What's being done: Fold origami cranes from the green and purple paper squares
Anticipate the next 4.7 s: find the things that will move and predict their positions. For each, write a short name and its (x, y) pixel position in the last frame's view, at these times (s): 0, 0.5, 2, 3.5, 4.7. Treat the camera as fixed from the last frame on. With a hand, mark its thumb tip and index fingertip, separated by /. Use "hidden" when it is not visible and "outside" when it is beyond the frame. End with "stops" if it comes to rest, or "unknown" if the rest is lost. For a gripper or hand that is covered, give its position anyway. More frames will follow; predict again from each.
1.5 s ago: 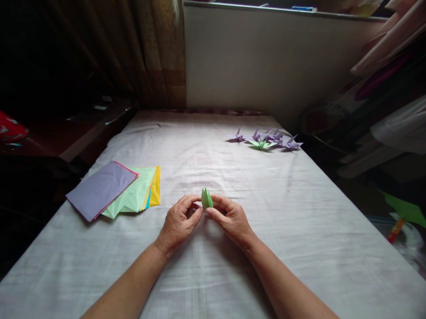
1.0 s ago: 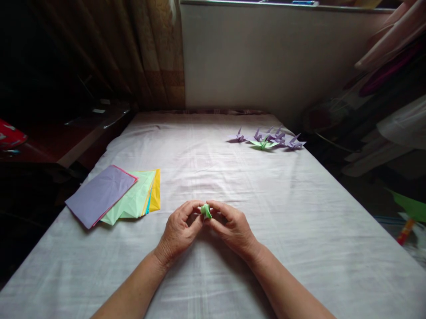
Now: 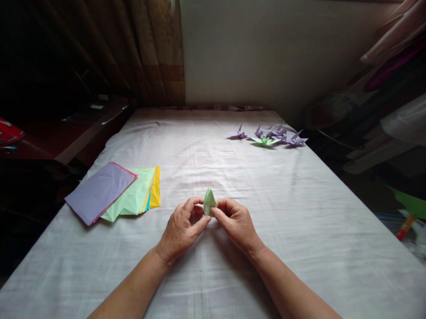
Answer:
light green origami crane: (210, 203) (211, 211) (209, 209) (210, 213) (205, 208)
left hand: (208, 219)/(205, 204) (205, 221)/(208, 212) (206, 219)/(214, 207) (204, 220)/(210, 209) (200, 206)/(201, 201)

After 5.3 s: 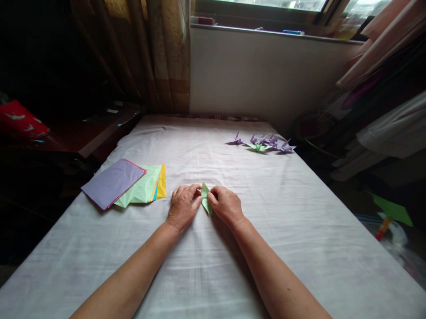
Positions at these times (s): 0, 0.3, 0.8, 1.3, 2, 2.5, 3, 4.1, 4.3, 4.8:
light green origami crane: (206, 198) (206, 198) (206, 199) (206, 200) (203, 193) (203, 189) (204, 194) (204, 200) stops
left hand: (200, 197)/(202, 190) (200, 197)/(203, 197) (203, 196)/(203, 196) (199, 196)/(202, 195) (206, 197)/(202, 195) (203, 191)/(199, 190) (201, 194)/(202, 195) (200, 207)/(205, 201) (201, 206)/(206, 199) (201, 198)/(203, 197)
right hand: (210, 193)/(209, 197) (211, 193)/(211, 192) (207, 194)/(210, 195) (214, 194)/(211, 195) (209, 196)/(204, 185) (207, 193)/(209, 180) (207, 195)/(209, 180) (210, 202)/(202, 199) (212, 206)/(202, 198) (208, 201)/(203, 199)

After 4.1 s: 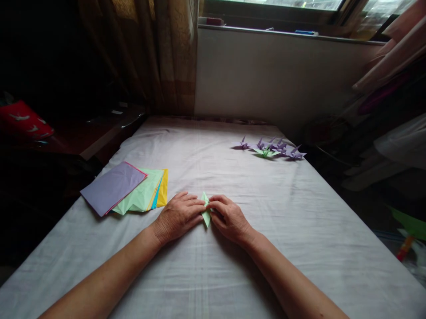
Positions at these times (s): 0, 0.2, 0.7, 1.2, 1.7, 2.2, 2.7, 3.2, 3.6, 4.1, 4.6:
light green origami crane: (206, 210) (207, 209) (205, 208) (204, 209) (204, 207) (203, 206) (204, 207) (204, 206) (203, 205) (204, 204) (212, 202)
left hand: (202, 217)/(207, 211) (204, 216)/(209, 209) (203, 208)/(205, 206) (202, 205)/(202, 208) (201, 201)/(199, 206) (200, 201)/(199, 202) (200, 201)/(202, 201) (200, 202)/(201, 202) (200, 203)/(201, 201) (199, 203)/(202, 200) (203, 209)/(205, 201)
right hand: (213, 212)/(204, 209) (215, 217)/(205, 209) (211, 211)/(205, 209) (208, 207)/(206, 209) (209, 202)/(208, 206) (208, 201)/(208, 204) (208, 201)/(208, 204) (207, 202)/(207, 205) (206, 203)/(207, 205) (208, 206)/(204, 198) (215, 203)/(211, 202)

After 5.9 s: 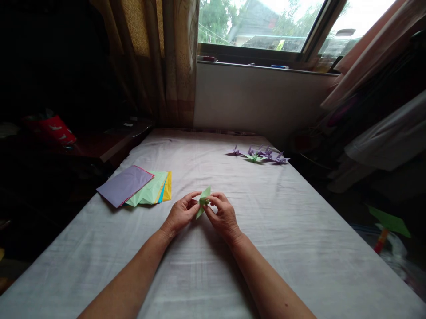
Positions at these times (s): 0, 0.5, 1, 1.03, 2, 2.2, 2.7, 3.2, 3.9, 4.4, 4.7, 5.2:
left hand: (204, 205)/(203, 194) (202, 206)/(204, 204) (204, 205)/(203, 205) (204, 205)/(203, 206) (204, 206)/(203, 205) (203, 204)/(202, 209) (203, 204)/(204, 206) (203, 205)/(202, 211) (203, 204)/(202, 207) (201, 203)/(198, 195) (204, 206)/(201, 198) (203, 206)/(200, 200)

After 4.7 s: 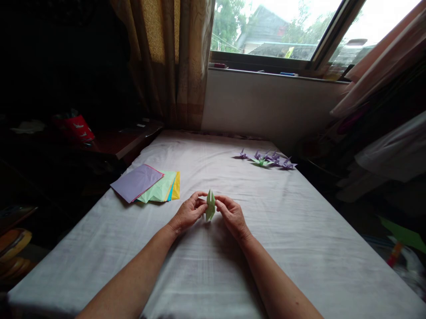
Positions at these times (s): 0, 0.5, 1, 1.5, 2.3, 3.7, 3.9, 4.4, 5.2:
right hand: (215, 201)/(211, 199) (210, 205)/(208, 203) (209, 207)/(208, 204) (211, 202)/(209, 203) (214, 205)/(210, 202) (213, 205)/(211, 208) stops

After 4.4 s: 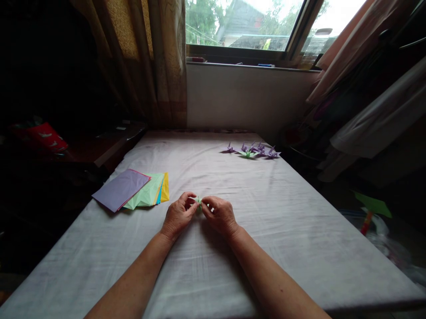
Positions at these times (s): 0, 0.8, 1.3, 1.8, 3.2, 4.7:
right hand: (203, 203)/(201, 205) (202, 202)/(200, 206) (201, 204)/(198, 206) (203, 203)/(201, 207) (206, 197)/(205, 198) (207, 200)/(207, 190)

